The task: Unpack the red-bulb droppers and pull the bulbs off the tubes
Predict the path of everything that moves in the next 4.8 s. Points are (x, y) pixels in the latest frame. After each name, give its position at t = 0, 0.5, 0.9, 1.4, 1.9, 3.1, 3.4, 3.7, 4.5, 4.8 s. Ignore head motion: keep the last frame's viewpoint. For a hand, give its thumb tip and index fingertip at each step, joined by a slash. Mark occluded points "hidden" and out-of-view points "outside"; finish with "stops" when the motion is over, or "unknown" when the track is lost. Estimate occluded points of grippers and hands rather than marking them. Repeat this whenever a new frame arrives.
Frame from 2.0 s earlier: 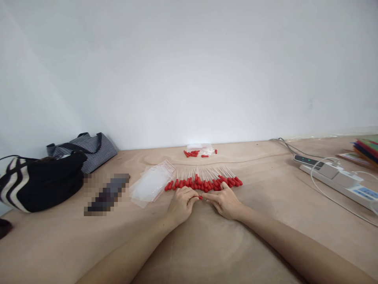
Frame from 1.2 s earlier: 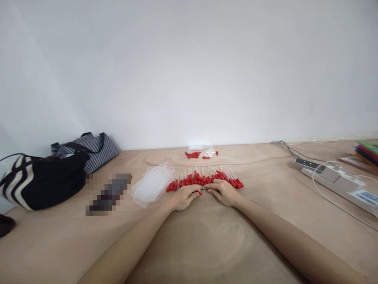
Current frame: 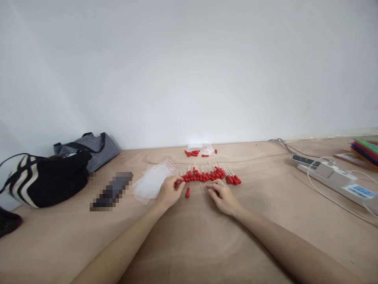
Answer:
clear dropper tube: (204, 195) (194, 198) stops
red rubber bulb: hidden (192, 173) (196, 191) (198, 196) (197, 198) hidden hidden hidden hidden hidden
clear dropper tube: hidden (194, 166) (208, 190) (204, 197) (203, 198) (196, 197) stops
red rubber bulb: hidden hidden hidden hidden hidden hidden (184, 178) (184, 187) (201, 194) (201, 196)
clear dropper tube: hidden hidden hidden hidden hidden hidden hidden (188, 172) (206, 194) (205, 196)
left hand: (184, 183)/(184, 183) (194, 171)/(192, 175) (194, 192)/(194, 191) (198, 195)/(198, 197) (198, 197)/(196, 199) (186, 181)/(185, 176) (188, 175)/(187, 178) (182, 179)/(183, 177) (201, 195)/(204, 192) (199, 195)/(201, 196)
right hand: (211, 192)/(205, 189) (216, 192)/(211, 191) (209, 192)/(206, 181) (206, 195)/(202, 197) (206, 198)/(203, 200) (202, 200)/(197, 198) (209, 202)/(203, 200) (211, 198)/(206, 191) (207, 193)/(202, 193) (210, 195)/(203, 196)

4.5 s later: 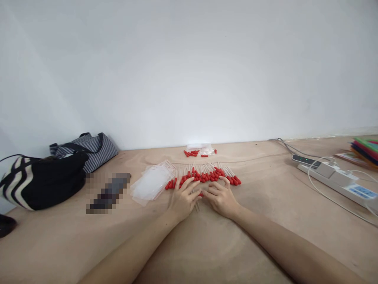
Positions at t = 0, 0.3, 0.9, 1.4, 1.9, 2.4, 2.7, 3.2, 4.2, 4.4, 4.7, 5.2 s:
red rubber bulb: (201, 195) (200, 197) (200, 198) (187, 189) (181, 190) (183, 195) stops
clear dropper tube: (206, 195) (205, 196) (204, 196) (202, 186) (194, 192) (195, 197) stops
red rubber bulb: hidden hidden hidden hidden hidden hidden (189, 170) (197, 197) (202, 201) (202, 200) (198, 199) (175, 186)
clear dropper tube: hidden hidden hidden hidden hidden hidden hidden (205, 199) (207, 201) (207, 200) (206, 199) (200, 185)
left hand: (200, 196)/(204, 192) (198, 196)/(201, 197) (197, 196)/(200, 198) (186, 189)/(188, 187) (184, 190)/(180, 192) (196, 173)/(191, 174) (191, 169)/(189, 173) (193, 198)/(193, 197) (198, 201)/(201, 203) (198, 200)/(201, 203) (194, 198)/(198, 201) (181, 187)/(182, 186)
right hand: (207, 194)/(201, 194) (209, 195)/(202, 197) (210, 197)/(200, 197) (211, 196)/(201, 188) (198, 194)/(192, 192) (208, 201)/(202, 198) (214, 200)/(208, 195) (206, 203)/(201, 192) (207, 201)/(203, 202) (207, 201)/(203, 203) (210, 199)/(206, 201) (212, 193)/(203, 184)

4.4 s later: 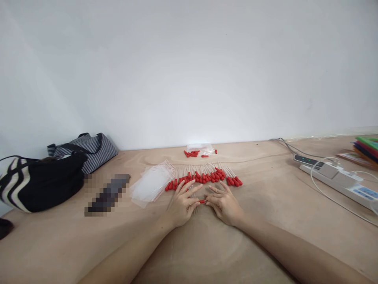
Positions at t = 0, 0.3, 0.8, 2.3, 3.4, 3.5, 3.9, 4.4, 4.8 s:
red rubber bulb: (202, 202) (198, 200) (175, 188) hidden hidden hidden hidden hidden hidden
clear dropper tube: (207, 202) (207, 200) (200, 186) (194, 198) stops
red rubber bulb: hidden hidden hidden (199, 172) (196, 195) (197, 196) (200, 197) stops
clear dropper tube: hidden hidden hidden (197, 167) (204, 195) (204, 195) (205, 197) stops
left hand: (198, 202)/(202, 205) (195, 200)/(199, 203) (181, 189)/(182, 187) (185, 195)/(187, 192) (196, 197)/(195, 197) (197, 196)/(197, 197) (200, 197)/(202, 193) (198, 199)/(200, 201) (197, 199)/(200, 201)
right hand: (208, 203)/(203, 204) (211, 200)/(206, 202) (213, 194)/(203, 185) (200, 174)/(200, 177) (208, 198)/(204, 192) (207, 197)/(203, 193) (207, 196)/(202, 196) (209, 198)/(201, 198) (211, 199)/(198, 195)

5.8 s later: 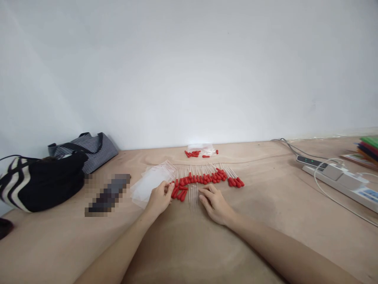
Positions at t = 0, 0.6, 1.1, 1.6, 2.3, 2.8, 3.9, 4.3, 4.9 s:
red rubber bulb: hidden (170, 186) (183, 188) (202, 199) (201, 201) (165, 184) (170, 194) (170, 194) hidden
clear dropper tube: hidden (176, 176) (193, 180) (209, 199) (206, 201) (202, 186) (199, 197) (199, 197) hidden
red rubber bulb: hidden hidden hidden hidden hidden hidden (175, 183) (183, 188) (198, 198)
left hand: (174, 186)/(172, 191) (168, 188)/(168, 190) (178, 190)/(179, 191) (202, 202)/(204, 198) (198, 200)/(198, 204) (167, 186)/(168, 183) (173, 181)/(170, 189) unknown
right hand: (202, 198)/(196, 194) (215, 201)/(211, 198) (215, 198)/(209, 188) (211, 199)/(204, 198) (214, 201)/(199, 198) (212, 196)/(201, 187) (212, 194)/(209, 200) (213, 194)/(211, 200) (208, 198)/(201, 194)

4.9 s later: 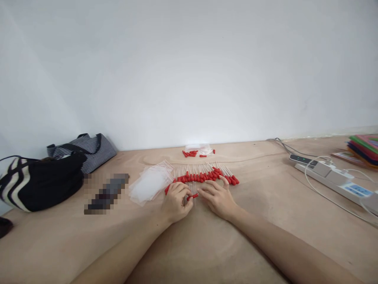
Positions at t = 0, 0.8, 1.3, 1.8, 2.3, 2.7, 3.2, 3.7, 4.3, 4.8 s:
red rubber bulb: (194, 196) (199, 198) (198, 199) (169, 182) (165, 192) hidden hidden hidden hidden hidden
clear dropper tube: (201, 194) (203, 198) (203, 199) (198, 184) (197, 193) (196, 196) (196, 196) hidden hidden hidden
red rubber bulb: hidden hidden hidden hidden hidden (175, 183) (175, 181) (193, 192) (198, 195) (189, 192)
clear dropper tube: hidden hidden hidden hidden hidden hidden (178, 172) (200, 184) (202, 195) (202, 195)
left hand: (190, 197)/(192, 198) (196, 198)/(200, 197) (195, 197)/(198, 198) (172, 182)/(174, 181) (166, 184)/(162, 191) (173, 182)/(169, 186) (175, 180)/(172, 187) (189, 194)/(188, 196) (196, 196)/(197, 195) (186, 192)/(189, 193)
right hand: (204, 195)/(197, 192) (208, 196)/(203, 201) (208, 198)/(198, 198) (212, 193)/(201, 185) (201, 196)/(197, 196) (203, 195)/(197, 193) (205, 196)/(200, 192) (206, 193)/(199, 183) (207, 195)/(197, 194) (217, 192)/(202, 187)

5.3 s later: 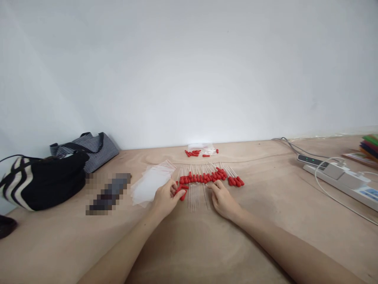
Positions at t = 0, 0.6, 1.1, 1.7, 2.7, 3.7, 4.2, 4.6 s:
red rubber bulb: hidden hidden (178, 180) (193, 194) (198, 198) (173, 194) (176, 200) (176, 200)
clear dropper tube: hidden hidden (181, 171) (203, 191) (203, 198) (208, 195) stops
left hand: (183, 190)/(177, 191) (174, 182)/(173, 183) (179, 175)/(173, 178) (196, 194)/(195, 196) (197, 196)/(197, 199) (175, 198)/(171, 197) (182, 182)/(178, 186) (180, 176)/(177, 183)
right hand: (215, 194)/(206, 189) (206, 196)/(203, 195) (207, 195)/(203, 195) (208, 195)/(206, 183) (213, 199)/(196, 197) (215, 196)/(207, 191) stops

